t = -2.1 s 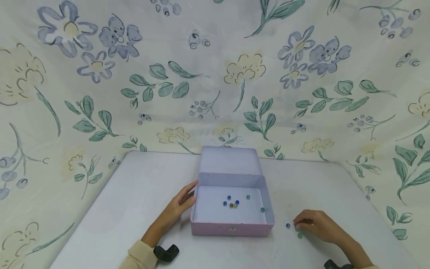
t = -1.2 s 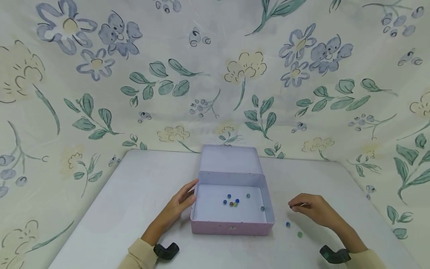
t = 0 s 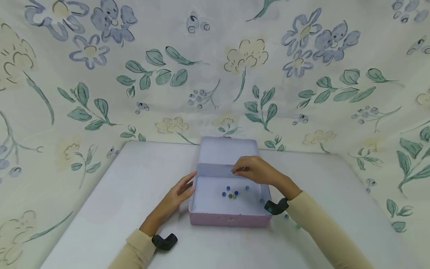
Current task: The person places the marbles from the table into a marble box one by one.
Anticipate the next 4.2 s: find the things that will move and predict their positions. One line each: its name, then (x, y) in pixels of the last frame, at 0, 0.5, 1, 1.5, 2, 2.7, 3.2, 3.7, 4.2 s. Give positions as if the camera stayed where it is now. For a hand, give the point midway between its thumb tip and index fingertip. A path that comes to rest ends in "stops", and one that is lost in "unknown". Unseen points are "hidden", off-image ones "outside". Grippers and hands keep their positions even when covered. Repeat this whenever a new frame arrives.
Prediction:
blue-green glass marble: (234, 173) (223, 177) (218, 186) (221, 187) (225, 188) stops
right hand: (224, 174) (212, 178) (208, 186) (209, 189) (209, 176) (268, 182) (273, 208) (271, 214) (272, 216)

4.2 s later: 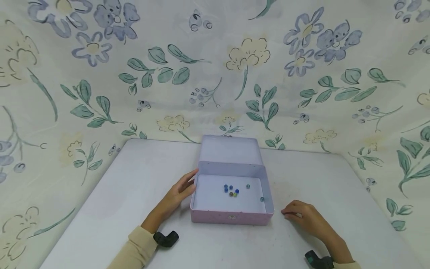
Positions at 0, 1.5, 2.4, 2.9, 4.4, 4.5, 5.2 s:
blue glass marble: (284, 214) (251, 175) (220, 181) (219, 182) hidden hidden hidden
right hand: (272, 214) (239, 176) (209, 182) (208, 182) (209, 189) (209, 188) (227, 175)

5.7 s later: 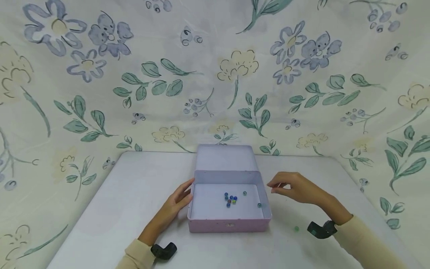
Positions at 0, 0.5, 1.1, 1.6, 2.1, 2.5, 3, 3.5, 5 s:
green glass marble: (296, 229) (296, 229) (296, 229) (296, 226) (296, 218) (289, 200) (265, 187) (235, 181) hidden
right hand: (258, 189) (283, 212) (283, 227) (283, 225) (283, 216) (276, 200) (254, 186) (224, 182) (210, 196)

